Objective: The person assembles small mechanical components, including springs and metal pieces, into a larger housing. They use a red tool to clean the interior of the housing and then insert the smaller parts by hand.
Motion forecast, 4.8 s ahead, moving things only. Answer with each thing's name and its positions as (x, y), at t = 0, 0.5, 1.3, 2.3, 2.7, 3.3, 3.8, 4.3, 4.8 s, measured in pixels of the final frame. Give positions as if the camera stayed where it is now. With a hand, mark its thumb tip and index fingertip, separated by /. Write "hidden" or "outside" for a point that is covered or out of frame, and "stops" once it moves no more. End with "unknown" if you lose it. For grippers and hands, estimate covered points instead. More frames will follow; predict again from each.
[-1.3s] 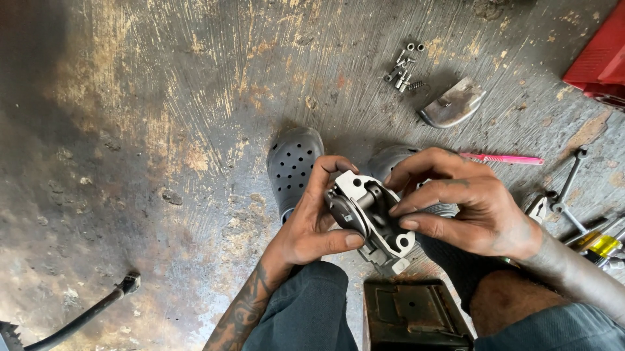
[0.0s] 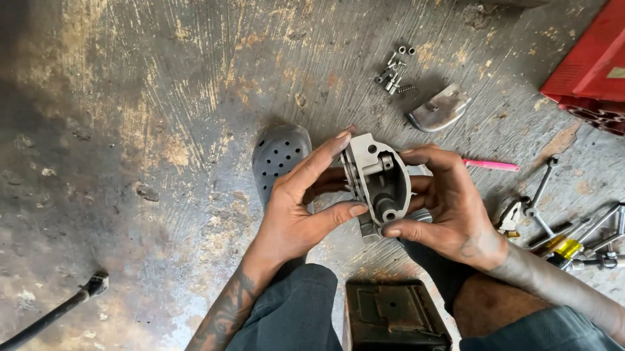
gray metal carburetor housing: (376, 183) (375, 184) (372, 183) (364, 179) (364, 180) (365, 180) (341, 171) (291, 179) (290, 179)
left hand: (364, 215)/(347, 138) (361, 210)/(343, 136) (363, 206)/(343, 135) (360, 201)/(337, 137) (360, 201)/(338, 137) (360, 201)/(340, 138) (336, 195)/(315, 136) (289, 200)/(268, 149) (288, 201)/(264, 148)
right hand: (392, 235)/(411, 156) (389, 233)/(408, 158) (391, 227)/(404, 156) (384, 226)/(390, 153) (383, 226)/(390, 153) (384, 227)/(389, 154) (466, 132)/(440, 94) (381, 80)/(385, 77) (396, 61)/(395, 57)

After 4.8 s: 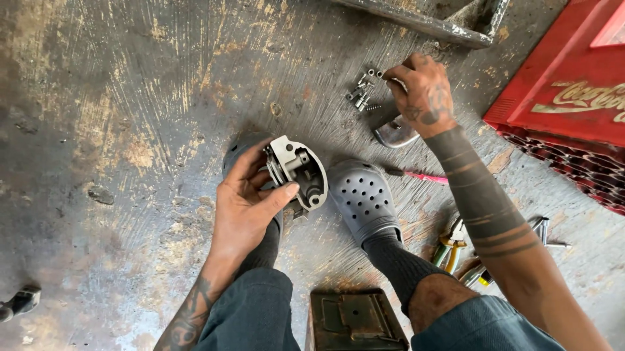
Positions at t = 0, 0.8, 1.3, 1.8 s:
gray metal carburetor housing: (297, 174) (308, 177) (311, 178) (314, 180)
small metal screw: hidden hidden (367, 75) (368, 127)
left hand: (294, 195)/(273, 142) (304, 197)/(282, 144) (307, 198)/(287, 144) (310, 200)/(290, 146)
right hand: (390, 80)/(389, 76) (380, 80)/(372, 70) (368, 82)/(372, 72) (377, 131)/(363, 111)

